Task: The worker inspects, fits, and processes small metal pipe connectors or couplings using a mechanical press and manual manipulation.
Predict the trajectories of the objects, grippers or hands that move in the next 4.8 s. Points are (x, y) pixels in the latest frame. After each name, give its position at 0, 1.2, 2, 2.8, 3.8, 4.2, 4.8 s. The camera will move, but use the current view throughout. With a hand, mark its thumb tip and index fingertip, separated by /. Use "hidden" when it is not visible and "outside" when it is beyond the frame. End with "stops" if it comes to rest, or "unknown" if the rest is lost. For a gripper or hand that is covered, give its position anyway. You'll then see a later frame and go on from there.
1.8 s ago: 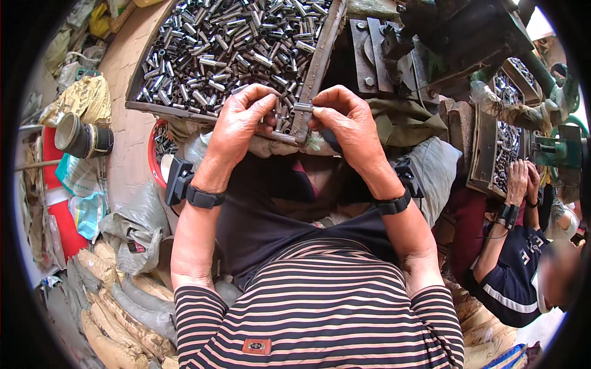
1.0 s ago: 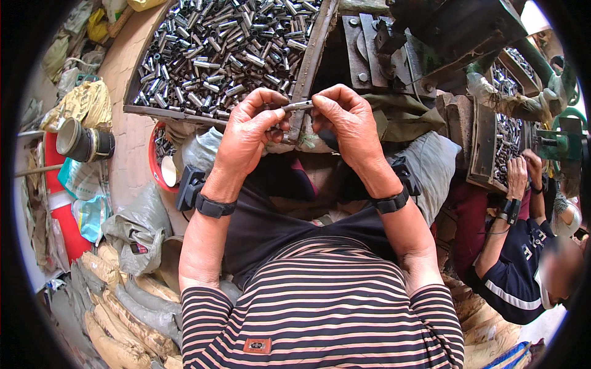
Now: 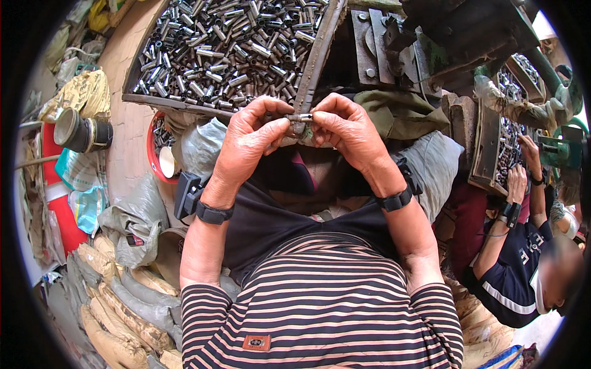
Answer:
shiny metal sleeve: (304, 117) (312, 151) (301, 133) (307, 130) hidden hidden hidden
handful of small metal tubes: (284, 120) (289, 149) hidden hidden hidden hidden (239, 81)
left hand: (286, 120)/(290, 114) (309, 163)/(310, 142) (290, 134)/(291, 130) (298, 128)/(299, 125) (246, 94)/(243, 88) (246, 101)/(243, 91) (238, 82)/(237, 84)
right hand: (320, 113)/(318, 116) (325, 141)/(321, 143) (311, 133)/(314, 135) (321, 125)/(319, 128) (271, 93)/(273, 91) (268, 92)/(270, 92) (278, 80)/(284, 77)

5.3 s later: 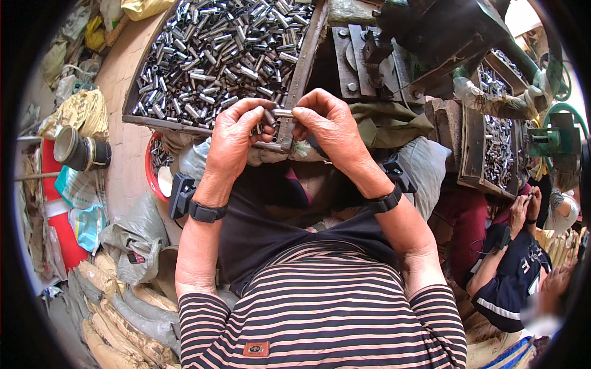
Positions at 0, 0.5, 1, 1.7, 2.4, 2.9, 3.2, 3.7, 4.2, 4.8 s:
handful of small metal tubes: (266, 118) (292, 122) (318, 126) (334, 134) (330, 158) (252, 128) hidden hidden hidden hidden
shiny metal sleeve: (283, 113) (320, 123) (337, 131) (358, 129) (346, 163) hidden hidden hidden hidden hidden
thin metal tube: hidden hidden hidden hidden hidden hidden hidden hidden (238, 100) (275, 108)
left hand: (259, 108)/(270, 105) (287, 107)/(292, 106) (315, 115)/(318, 110) (335, 126)/(337, 120) (342, 162)/(345, 148) (240, 110)/(253, 106) (227, 111)/(222, 105) (233, 115)/(226, 109) (233, 98)/(234, 98) (264, 107)/(266, 101)
right hand: (297, 109)/(299, 112) (334, 119)/(331, 123) (347, 136)/(338, 124) (370, 125)/(369, 129) (356, 157)/(355, 159) (338, 139)/(335, 144) (309, 127)/(314, 127) (278, 91)/(283, 85) (268, 69)/(266, 58) (304, 121)/(311, 110)

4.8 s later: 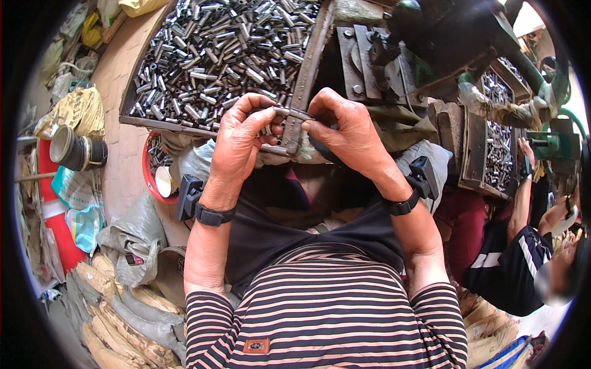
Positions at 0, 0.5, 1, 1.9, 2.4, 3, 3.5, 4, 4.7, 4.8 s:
dark metal tube: (300, 114) (355, 131) (369, 135) (390, 150) (379, 108) (367, 50) (366, 49) hidden hidden hidden
thin metal tube: (281, 111) (338, 124) (354, 129) (382, 146) (372, 105) (360, 50) (360, 48) hidden hidden hidden
cloth-wrapped press handwheel: (511, 114) (511, 114) (511, 114) (511, 114) (511, 114) (531, 113) (530, 113) (517, 114) (530, 107) (510, 110)
left hand: (269, 110)/(271, 103) (328, 124)/(332, 116) (350, 129)/(353, 121) (379, 141)/(379, 135) (369, 102)/(369, 102) (357, 48)/(354, 48) (358, 44)/(357, 45) (366, 49)/(360, 49) stops
right hand: (310, 126)/(318, 114) (360, 141)/(367, 137) (373, 144)/(379, 138) (403, 150)/(399, 151) (482, 131)/(483, 127) (532, 103)/(529, 95) (516, 94)/(518, 95) (499, 96)/(502, 98) (518, 89)/(517, 91) (498, 94)/(501, 96)

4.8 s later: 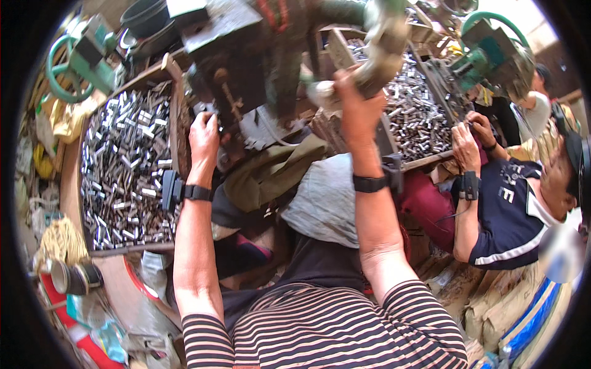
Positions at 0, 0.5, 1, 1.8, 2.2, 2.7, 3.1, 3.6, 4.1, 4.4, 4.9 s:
cloth-wrapped press handwheel: (369, 76) (378, 38) (375, 73) (390, 69) (388, 49) (387, 57) (352, 87) stops
shiny metal sleeve: hidden hidden hidden hidden hidden hidden hidden hidden (161, 181) (171, 201) (179, 211)
left hand: (217, 114)/(220, 116) (203, 123)/(203, 121) (213, 116)/(213, 121) (215, 117)/(219, 123) (213, 114)/(218, 120) (195, 140)/(191, 142) (164, 206)/(160, 198) (155, 215)/(148, 211) (156, 212)/(147, 207) (165, 206)/(154, 201) (151, 211)/(154, 208)
right hand: (343, 71)/(351, 69) (345, 39)/(352, 36) (342, 71)/(350, 68) (355, 59)/(360, 59) (357, 47)/(362, 47) (377, 82)/(388, 73) (266, 143)/(270, 138) (176, 204)/(177, 200) (171, 196)/(171, 193) (179, 202)/(178, 194) (183, 210)/(187, 206)

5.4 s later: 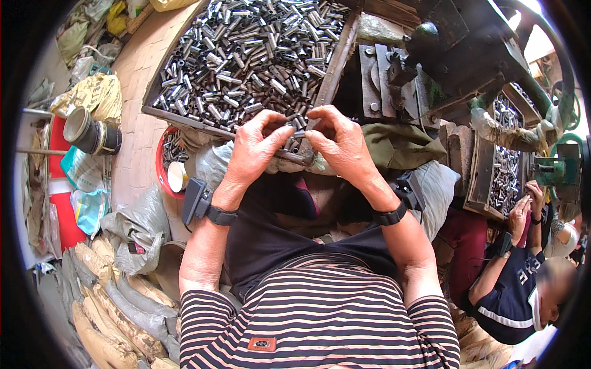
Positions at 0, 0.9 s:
left hand: (286, 128)/(285, 123) (259, 95)/(251, 89)

